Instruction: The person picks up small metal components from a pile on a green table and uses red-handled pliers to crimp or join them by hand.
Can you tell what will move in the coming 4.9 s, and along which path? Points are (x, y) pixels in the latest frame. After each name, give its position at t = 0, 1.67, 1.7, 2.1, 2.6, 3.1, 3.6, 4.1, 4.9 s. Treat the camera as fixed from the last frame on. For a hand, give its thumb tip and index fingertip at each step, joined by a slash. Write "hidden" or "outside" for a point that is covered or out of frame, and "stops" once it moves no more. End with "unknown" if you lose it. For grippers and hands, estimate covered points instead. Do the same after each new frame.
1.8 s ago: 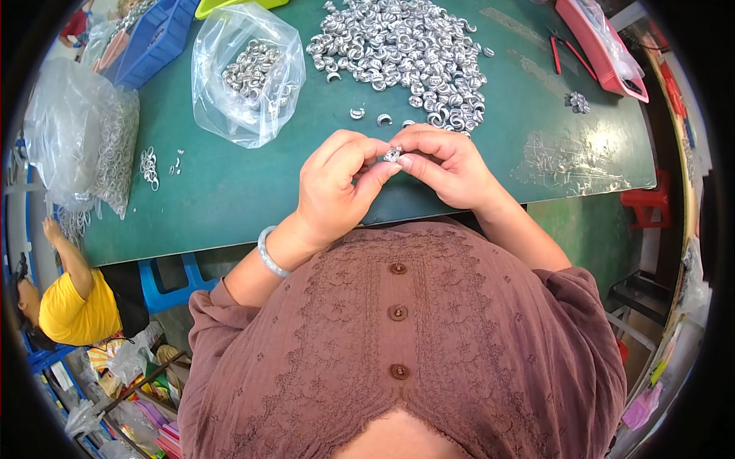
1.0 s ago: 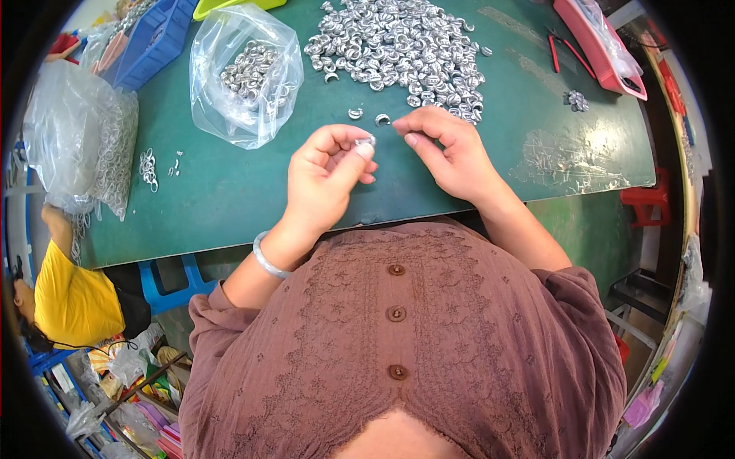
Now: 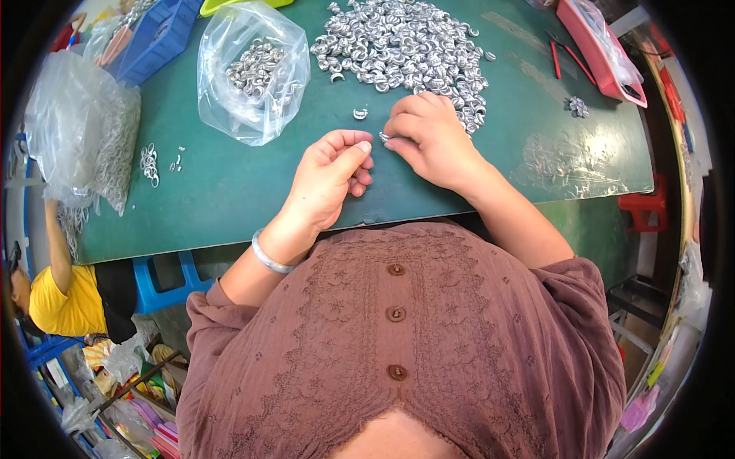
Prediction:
small curved silver metal piece: (385, 137) (389, 143) (389, 143) (387, 146) (382, 144) (377, 141) (369, 144) (366, 151) (380, 152)
left hand: (365, 142)/(371, 140) (375, 139)/(382, 152) (374, 138)/(382, 153) (377, 137)/(384, 155) (371, 137)/(378, 155) (368, 134)/(385, 149) (362, 140)/(382, 152) (354, 141)/(376, 162) (369, 141)/(389, 153)
right hand: (396, 141)/(394, 133) (399, 135)/(392, 141) (399, 134)/(393, 142) (395, 136)/(391, 147) (400, 135)/(390, 140) (400, 150)/(395, 143) (404, 124)/(400, 116) (391, 147)/(380, 139) (489, 66)/(488, 57)

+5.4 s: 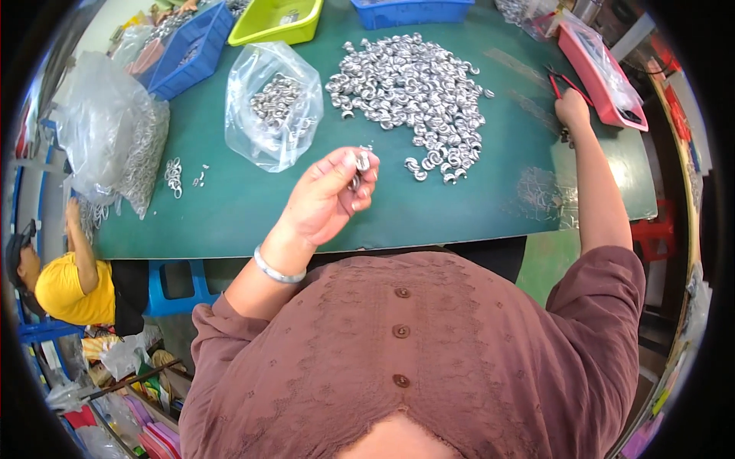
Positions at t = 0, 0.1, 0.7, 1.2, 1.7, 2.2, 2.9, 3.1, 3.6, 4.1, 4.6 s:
small curved silver metal piece: (363, 161) (327, 125) (391, 117) (406, 101) (390, 145) (368, 149) (322, 157) (303, 172) (278, 197) (247, 230) (239, 244)
red-handled pliers: (559, 83) (560, 81) (524, 103) (439, 139) (413, 156) (399, 150) (385, 159) (322, 182) (237, 209) (187, 252) (175, 269)
left hand: (352, 153)/(365, 165) (316, 118)/(332, 123) (376, 109)/(387, 109) (395, 94)/(422, 113) (376, 127)/(394, 145) (362, 132)/(384, 147) (307, 151)/(326, 156) (292, 166)/(310, 170) (265, 192)/(279, 197) (233, 232)/(248, 224) (226, 244)/(243, 233)
right hand: (563, 101)/(564, 99) (569, 100)/(568, 99) (570, 60)/(565, 61) (506, 104)/(483, 65) (486, 189)/(399, 71) (439, 156)/(370, 64) (426, 167)/(420, 66) (370, 198)/(373, 87) (284, 217)/(265, 125) (242, 255)/(201, 180) (225, 265)/(183, 206)

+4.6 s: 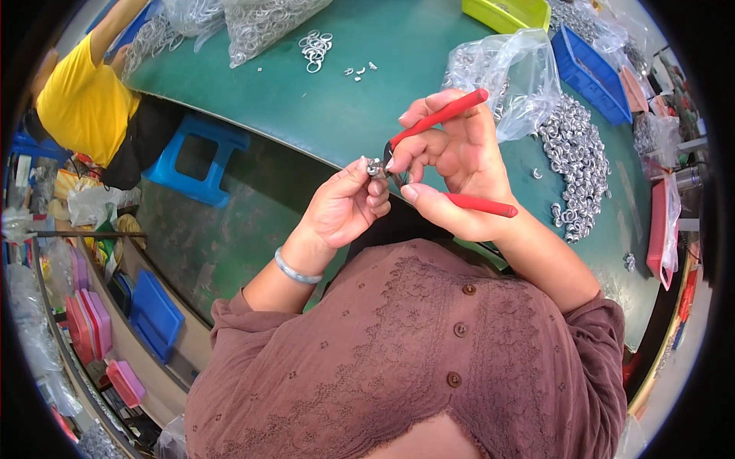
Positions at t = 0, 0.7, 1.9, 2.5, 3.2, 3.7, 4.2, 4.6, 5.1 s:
small curved silver metal piece: (374, 168) (357, 179) (325, 181) (335, 191) (328, 198) (321, 201) (314, 196) stops
red-handled pliers: (419, 161) (381, 184) (371, 184) (373, 179) (359, 192) (354, 186) (343, 183) (338, 186) (334, 192)
left hand: (360, 158)/(385, 159) (342, 171)/(361, 169) (312, 180)/(320, 173) (332, 190)/(339, 176) (330, 201)/(332, 186) (323, 202)/(325, 190) (316, 199)/(317, 187) (314, 202)/(317, 192) (317, 204)/(319, 193)
right hand: (413, 191)/(434, 94) (383, 209)/(378, 144) (374, 207)/(365, 138) (379, 201)/(382, 121) (368, 209)/(362, 152) (362, 206)/(355, 139) (353, 202)/(349, 139) (349, 205)/(343, 142) (347, 210)/(336, 159)

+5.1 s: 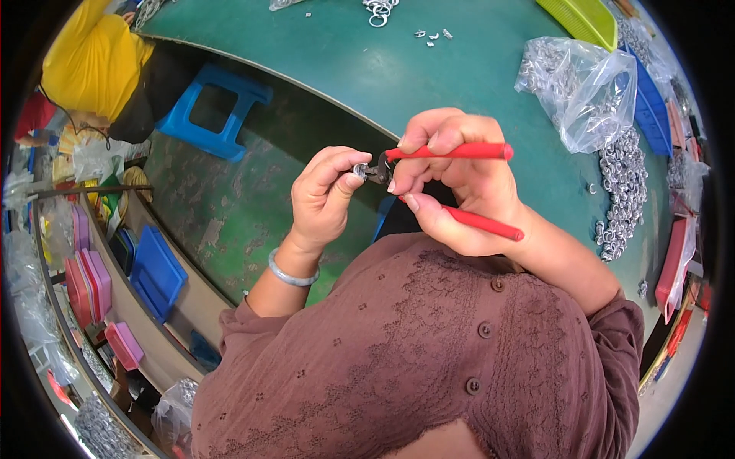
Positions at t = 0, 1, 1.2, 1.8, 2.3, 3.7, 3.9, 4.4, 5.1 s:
red-handled pliers: (416, 178) (416, 177) (419, 169) (420, 164) (421, 170) (439, 152) (443, 153) (443, 162) (428, 176)
left hand: (364, 177)/(367, 164) (361, 180)/(365, 168) (362, 178)/(367, 165) (361, 173)/(365, 159) (366, 174)/(371, 160) (251, 181)/(245, 176) (299, 167)/(303, 155) (358, 173)/(363, 162) (349, 173)/(358, 157)
right hand: (419, 197)/(436, 141) (418, 195)/(434, 143) (420, 190)/(439, 124) (421, 186)/(440, 124) (420, 191)/(433, 139) (434, 168)/(453, 112) (439, 169)/(461, 105) (438, 186)/(472, 118) (421, 199)/(450, 140)

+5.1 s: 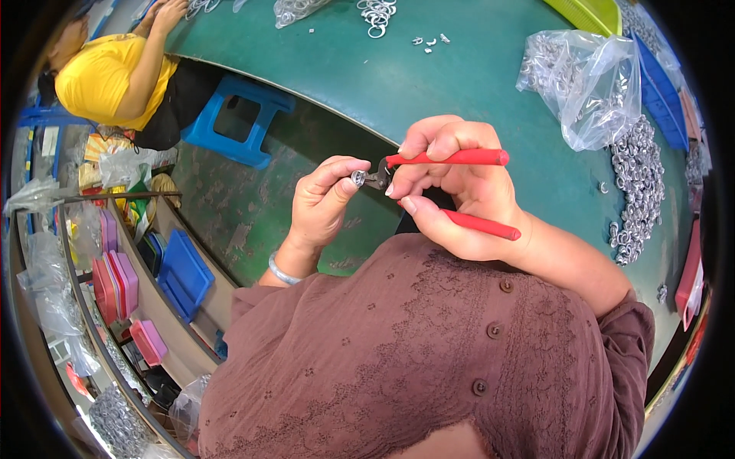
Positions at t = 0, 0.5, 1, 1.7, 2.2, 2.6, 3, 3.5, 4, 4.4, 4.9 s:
red-handled pliers: (416, 182) (415, 181) (413, 188) (412, 195) (418, 179) (417, 183) (415, 185) (417, 197) (414, 190) stops
left hand: (355, 181)/(363, 165) (355, 182)/(364, 165) (363, 186)/(367, 171) (365, 186)/(370, 171) (374, 189)/(377, 174) (370, 189)/(375, 173) unknown
right hand: (414, 205)/(431, 147) (414, 203)/(427, 145) (410, 202)/(423, 156) (412, 201)/(414, 177) (419, 202)/(432, 148) (417, 200)/(430, 146) (416, 202)/(429, 150) (415, 206)/(418, 173) (419, 205)/(423, 161) (424, 202)/(433, 155) (419, 206)/(429, 154)

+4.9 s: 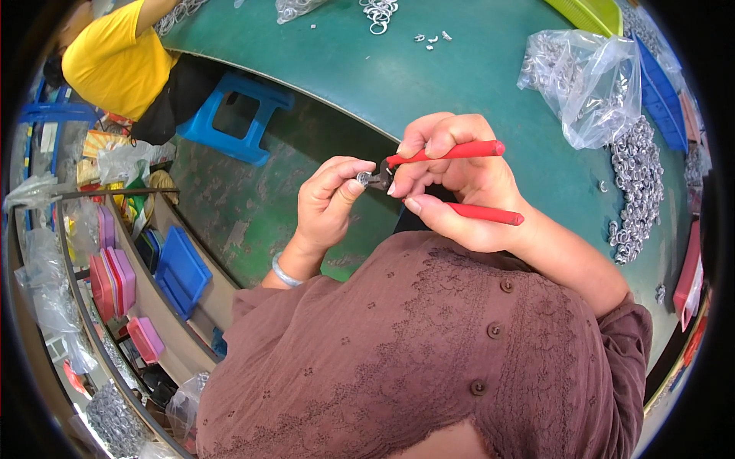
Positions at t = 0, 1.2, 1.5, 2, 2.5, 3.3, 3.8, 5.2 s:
red-handled pliers: (418, 179) (454, 175) (538, 195) (689, 269) (673, 232) (674, 242) stops
small curved silver metal piece: (602, 186) (602, 186) (602, 186) (602, 186) (602, 186) (603, 185) hidden (634, 191)
left hand: (364, 181)/(370, 167) (298, 177)/(301, 174) (305, 148)/(309, 139) (589, 116)/(606, 113) (549, 74)/(547, 73) (596, 191)/(602, 185) (617, 194)/(622, 189) (633, 184)/(631, 194)
right hand: (420, 201)/(431, 148) (434, 198)/(442, 147) (500, 219)/(517, 138) unknown

